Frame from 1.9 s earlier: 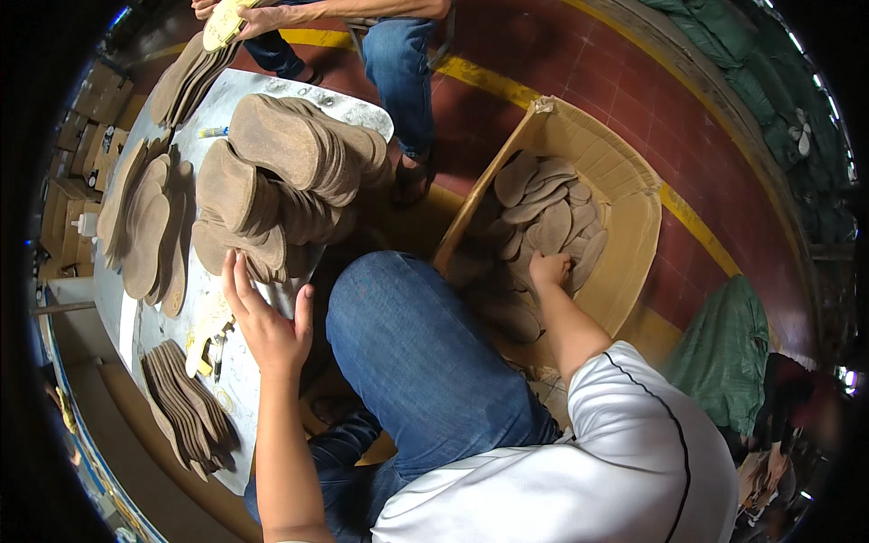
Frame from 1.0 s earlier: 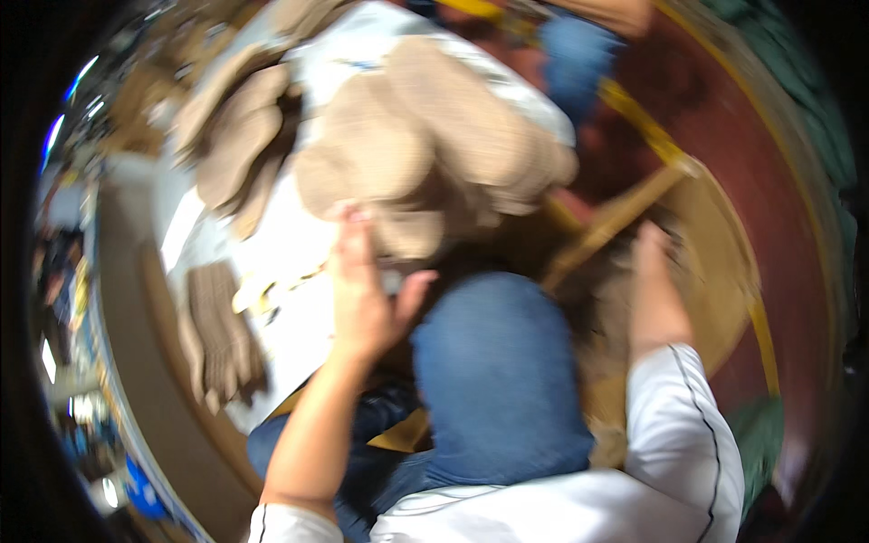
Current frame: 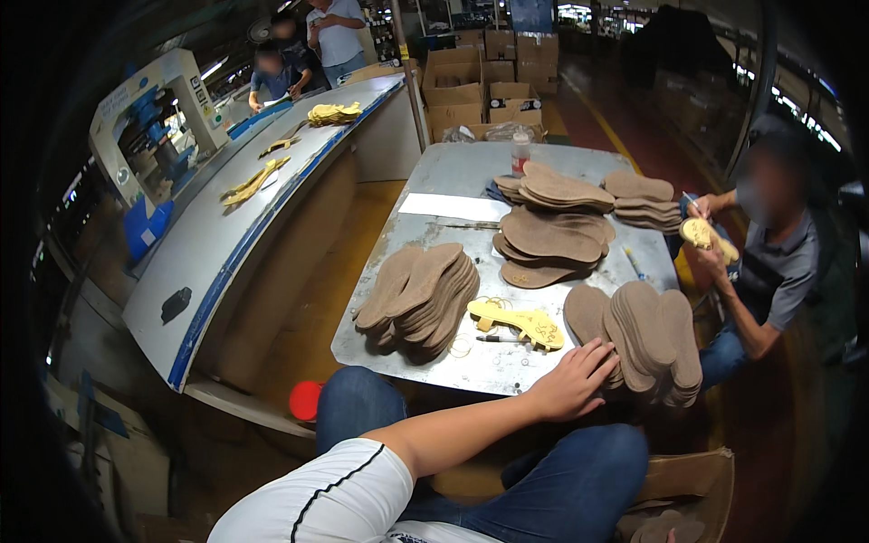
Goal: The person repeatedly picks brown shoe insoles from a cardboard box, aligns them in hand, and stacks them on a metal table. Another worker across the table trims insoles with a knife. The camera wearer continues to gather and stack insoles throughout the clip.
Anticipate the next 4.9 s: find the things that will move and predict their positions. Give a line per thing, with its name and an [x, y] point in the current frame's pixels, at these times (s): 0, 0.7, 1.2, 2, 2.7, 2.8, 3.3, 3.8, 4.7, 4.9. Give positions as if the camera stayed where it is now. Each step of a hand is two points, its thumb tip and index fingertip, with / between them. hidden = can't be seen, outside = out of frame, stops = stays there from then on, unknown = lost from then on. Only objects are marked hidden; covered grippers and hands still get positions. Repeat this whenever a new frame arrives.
bunch of brown insoles: hidden [606, 457] [470, 414] [474, 423] [484, 440] [485, 438] [486, 420] [496, 448] [504, 424] [486, 419]
left hand: [600, 402]/[617, 355] [519, 444]/[596, 390] [448, 367]/[501, 367] [441, 374]/[517, 383] [479, 389]/[520, 398] [476, 390]/[505, 394] [471, 387]/[532, 402] [484, 407]/[549, 424] [475, 390]/[511, 388] [467, 385]/[500, 377]
right hand: [675, 524]/[665, 520] [604, 504]/[619, 411] [475, 430]/[504, 396] [487, 460]/[520, 415] [493, 465]/[451, 432] [497, 452]/[463, 425] [557, 442]/[545, 417] [556, 414]/[524, 379] [548, 445]/[569, 422] [505, 458]/[522, 433]

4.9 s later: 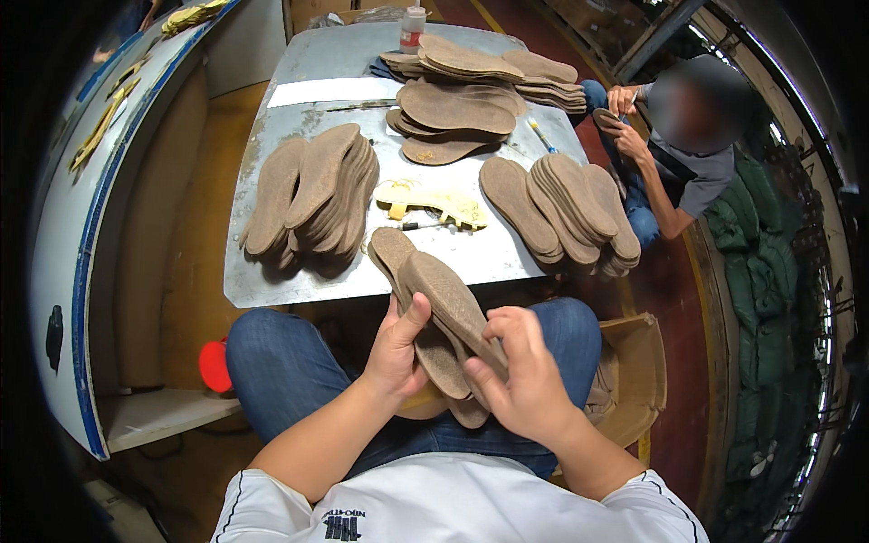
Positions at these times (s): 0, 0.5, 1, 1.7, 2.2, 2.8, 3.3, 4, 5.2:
bunch of brown insoles: [441, 323] [439, 320] [433, 405] [470, 306] [454, 305] [457, 304] [453, 309] [431, 308] [428, 304]
left hand: [412, 290]/[435, 270] [409, 274]/[466, 284] [473, 340]/[491, 359] [365, 253]/[426, 252] [394, 258]/[407, 252] [380, 252]/[418, 242] [385, 255]/[447, 254] [408, 274]/[432, 263] [408, 275]/[404, 254]
right hand: [477, 362]/[491, 329] [518, 357]/[518, 282] [512, 381]/[492, 372] [526, 332]/[514, 284] [496, 343]/[485, 291] [498, 349]/[489, 299] [483, 342]/[468, 306] [442, 340]/[468, 291] [462, 327]/[451, 303]

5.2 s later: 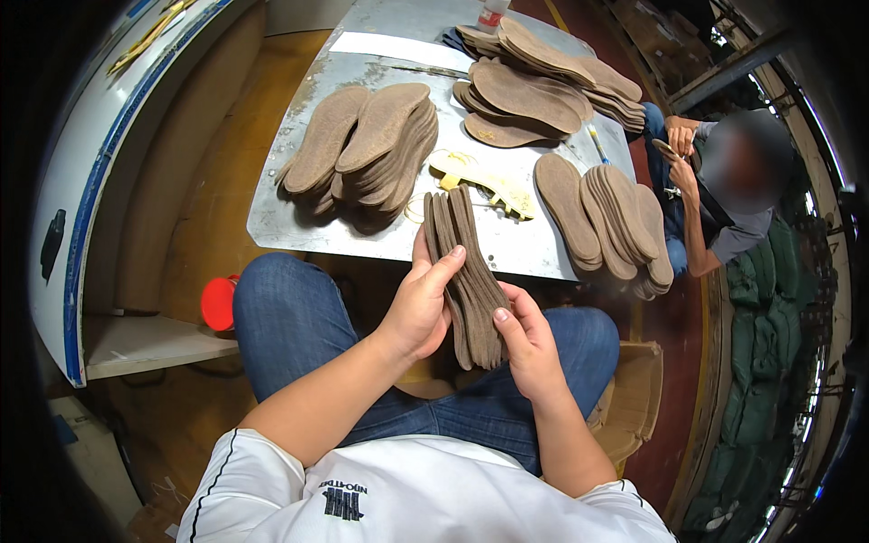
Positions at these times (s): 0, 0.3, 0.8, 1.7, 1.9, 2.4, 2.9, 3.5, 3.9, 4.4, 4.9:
bunch of brown insoles: [464, 278] [464, 273] [467, 271] [452, 276] [454, 272] [458, 282] [456, 261] [433, 242] [434, 257] [435, 261] [452, 265]
brown insole: hidden hidden hidden [504, 263] [543, 249] [658, 203] [644, 210] stops
brown insole: hidden hidden hidden hidden hidden hidden hidden hidden [451, 240] [570, 201] [664, 101]
left hand: [452, 244]/[449, 223] [456, 244]/[451, 220] [451, 243]/[451, 216] [444, 245]/[456, 229] [439, 243]/[470, 233] [447, 254]/[481, 251] [432, 223]/[457, 217] [402, 206]/[425, 197] [413, 211]/[422, 196] [441, 233]/[456, 219] [465, 257]/[468, 242]
right hand: [495, 309]/[486, 283] [489, 308]/[486, 279] [497, 301]/[499, 282] [505, 293]/[522, 264] [548, 273]/[565, 244] [670, 225]/[662, 215] [587, 272]/[616, 237] [455, 317]/[460, 266] [486, 293]/[476, 272] [620, 226]/[604, 206] [683, 107]/[685, 103]

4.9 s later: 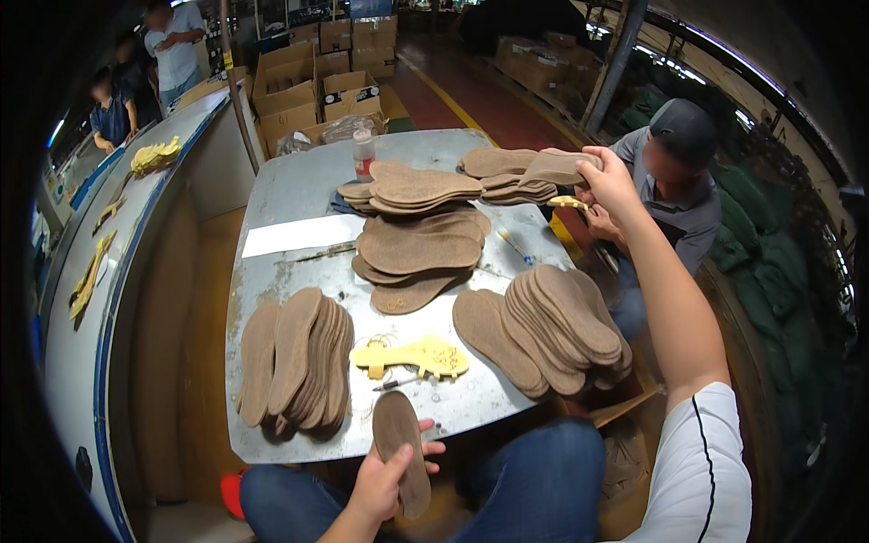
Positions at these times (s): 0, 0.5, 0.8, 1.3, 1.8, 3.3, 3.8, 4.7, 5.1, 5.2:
bunch of brown insoles: [402, 451] [416, 445] [417, 460] [402, 438] [425, 428] [578, 309] stops
brown insole: [557, 167] [509, 169] stops
yellow sole template: [410, 356] [410, 356] [410, 356] [410, 356] [410, 356] [410, 356] [410, 356] [421, 358] [381, 358] [382, 353]
left hand: [408, 444]/[414, 419] [431, 456]/[434, 436] [427, 458]/[435, 431] [371, 427]/[378, 410] [398, 439]/[395, 414] [463, 467]/[457, 449] [467, 453]/[464, 427] [433, 377]/[416, 328] [382, 362]/[358, 330] [386, 367]/[367, 338]
right hand: [576, 162]/[579, 154] [540, 132]/[570, 137] [524, 130]/[541, 132] [432, 500]/[429, 433] [462, 464]/[455, 431] [606, 324]/[611, 314] [496, 406]/[509, 397] [490, 392]/[487, 397] [483, 400]/[484, 400] [481, 402]/[484, 402]

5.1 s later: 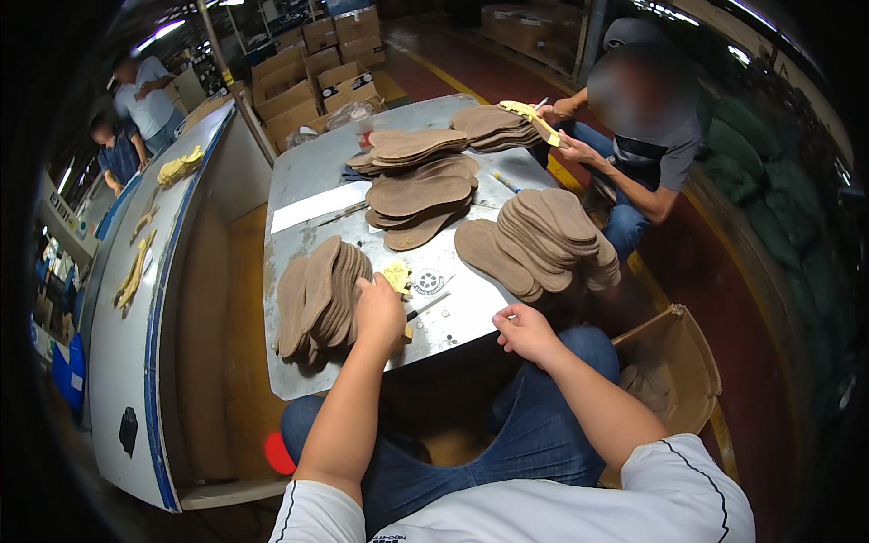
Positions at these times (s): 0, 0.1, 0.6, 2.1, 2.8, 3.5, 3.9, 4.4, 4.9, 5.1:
yellow sole template: [396, 289] [397, 284] [391, 273] [388, 305] stops
few brown insoles: hidden hidden hidden hidden hidden hidden [638, 426] [622, 438] [611, 436] [584, 438]
left hand: [399, 295]/[376, 272] [403, 300]/[385, 277] [396, 287]/[386, 272] [483, 353]/[494, 311] [485, 351]/[495, 311] [466, 354]/[482, 314] [456, 335]/[477, 303] stops
right hand: [491, 318]/[496, 322] [490, 320]/[495, 323] [510, 322]/[513, 315] [600, 426]/[632, 407] [626, 411]/[636, 389] [628, 406]/[631, 394] [653, 409]/[654, 416] [618, 427]/[628, 439] [607, 435]/[607, 428] [585, 441]/[593, 425]

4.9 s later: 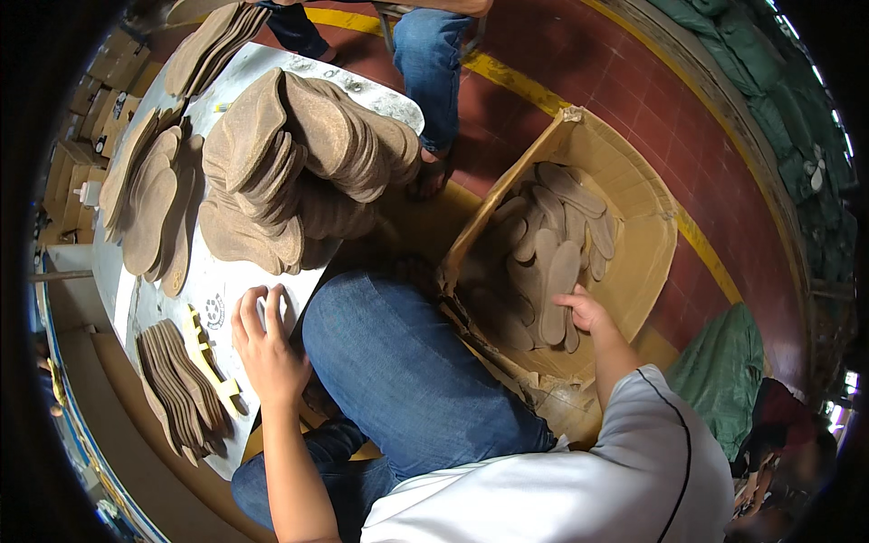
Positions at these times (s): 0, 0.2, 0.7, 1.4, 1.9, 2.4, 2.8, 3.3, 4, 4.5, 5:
few brown insoles: [558, 291] [527, 307] [520, 261] [494, 299] [515, 298] [511, 301] [494, 295] [487, 292] [492, 293] [494, 289] [532, 305]
left hand: [282, 341]/[274, 287] [283, 337]/[276, 285] [285, 335]/[277, 286] [289, 336]/[278, 285] [290, 334]/[279, 285] [291, 331]/[279, 285] [293, 333]/[280, 285] [289, 332]/[279, 284] [292, 331]/[280, 284] [292, 327]/[279, 283] [302, 326]/[284, 284]
right hand: [551, 297]/[549, 281] [527, 316]/[529, 289] [514, 279]/[515, 251] [504, 319]/[508, 274] [542, 292]/[547, 288] [558, 268]/[558, 261] [498, 311]/[497, 282] [487, 298]/[495, 256] [491, 326]/[507, 292] [491, 320]/[505, 292] [535, 326]/[538, 292]

